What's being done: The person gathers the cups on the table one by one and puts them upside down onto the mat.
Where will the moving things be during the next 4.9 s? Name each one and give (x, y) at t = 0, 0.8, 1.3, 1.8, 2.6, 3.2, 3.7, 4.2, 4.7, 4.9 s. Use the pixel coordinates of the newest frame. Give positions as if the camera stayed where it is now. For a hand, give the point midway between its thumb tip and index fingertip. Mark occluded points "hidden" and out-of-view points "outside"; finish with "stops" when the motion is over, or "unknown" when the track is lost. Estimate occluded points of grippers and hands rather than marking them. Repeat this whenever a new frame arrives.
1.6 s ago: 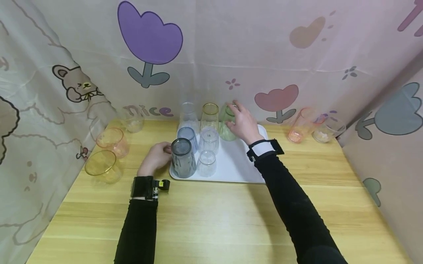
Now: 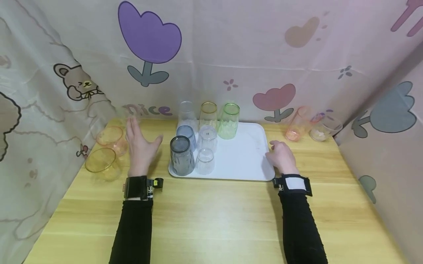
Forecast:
yellow glass cup: (104, 164) (104, 164) (104, 164) (105, 164) (105, 165) (105, 161) (120, 146) (136, 133) (151, 123) (158, 122)
left hand: (147, 125) (116, 137) (93, 156) (99, 163) (102, 163) (99, 158) (106, 145) (128, 130) (145, 125) (152, 123)
right hand: (275, 149) (275, 154) (276, 153) (275, 153) (275, 154) (275, 154) (275, 154) (275, 154) (272, 140) (260, 130)

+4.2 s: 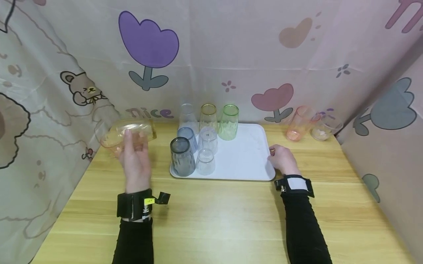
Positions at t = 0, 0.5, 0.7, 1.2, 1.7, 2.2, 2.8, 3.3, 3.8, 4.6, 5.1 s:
yellow glass cup: (135, 133) (149, 124) (156, 123) (174, 124) (184, 125) (187, 125) (209, 117) (222, 118) (233, 128) (230, 142) (228, 144)
left hand: (129, 131) (145, 126) (151, 125) (169, 124) (179, 126) (182, 125) (178, 123) (151, 127) (166, 146) (173, 156) (173, 156)
right hand: (275, 154) (271, 139) (258, 130) (226, 121) (206, 120) (202, 121) (222, 112) (233, 112) (236, 121) (231, 133) (228, 136)

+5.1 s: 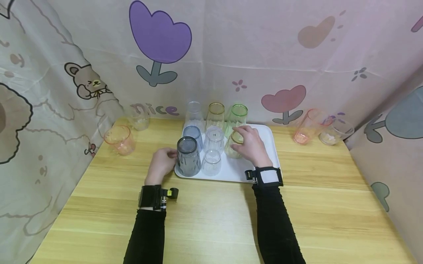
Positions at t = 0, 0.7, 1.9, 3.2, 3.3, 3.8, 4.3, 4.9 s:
pink glass cup: (120, 140) (120, 140) (120, 140) (120, 134) (123, 132) (138, 125) (155, 115) (179, 115)
left hand: (178, 156) (172, 141) (113, 137) (122, 134) (123, 131) (129, 123) (146, 112) (171, 115)
right hand: (236, 137) (240, 131) (283, 146) (280, 151) (280, 148) (280, 130) (272, 118) (243, 120)

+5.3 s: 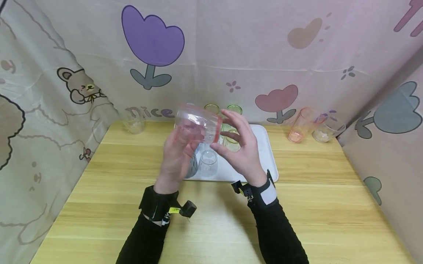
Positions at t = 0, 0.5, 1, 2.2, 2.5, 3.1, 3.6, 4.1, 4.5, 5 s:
pink glass cup: (198, 123) (209, 130) (217, 128) (236, 150) (234, 159) (231, 165) stops
left hand: (193, 121) (201, 128) (198, 126) (166, 131) (168, 140) (174, 150) (176, 153) (176, 153) (166, 138) (141, 125)
right hand: (220, 127) (216, 136) (224, 130) (237, 150) (234, 156) (233, 163) (231, 164) (228, 159) (248, 136) (275, 138)

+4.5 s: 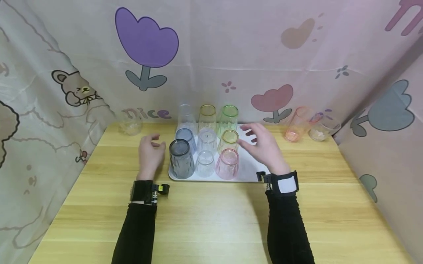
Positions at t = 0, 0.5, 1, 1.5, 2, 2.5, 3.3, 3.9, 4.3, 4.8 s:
clear glass cup: (130, 123) (130, 123) (130, 123) (130, 123) (128, 121) (127, 120) (139, 119) (145, 118) (156, 114) (178, 111)
left hand: (162, 139) (137, 126) (124, 123) (128, 122) (128, 121) (126, 121) (131, 117) (139, 113) (152, 112) (174, 113)
right hand: (243, 135) (271, 137) (274, 150) (274, 154) (274, 155) (275, 155) (275, 155) (267, 141) (245, 126) (236, 123)

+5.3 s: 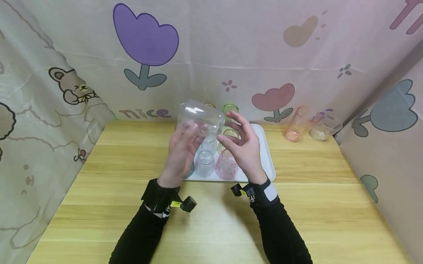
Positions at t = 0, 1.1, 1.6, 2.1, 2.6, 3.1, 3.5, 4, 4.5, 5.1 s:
clear glass cup: (202, 119) (235, 115) (259, 114) (265, 119) (259, 128) (252, 128) stops
left hand: (199, 122) (197, 121) (166, 118) (167, 137) (173, 148) (173, 149) (173, 149) (173, 149) (166, 142) (166, 131)
right hand: (229, 124) (251, 116) (270, 112) (273, 115) (266, 121) (258, 120) (252, 120) (252, 120) (274, 108) (318, 109)

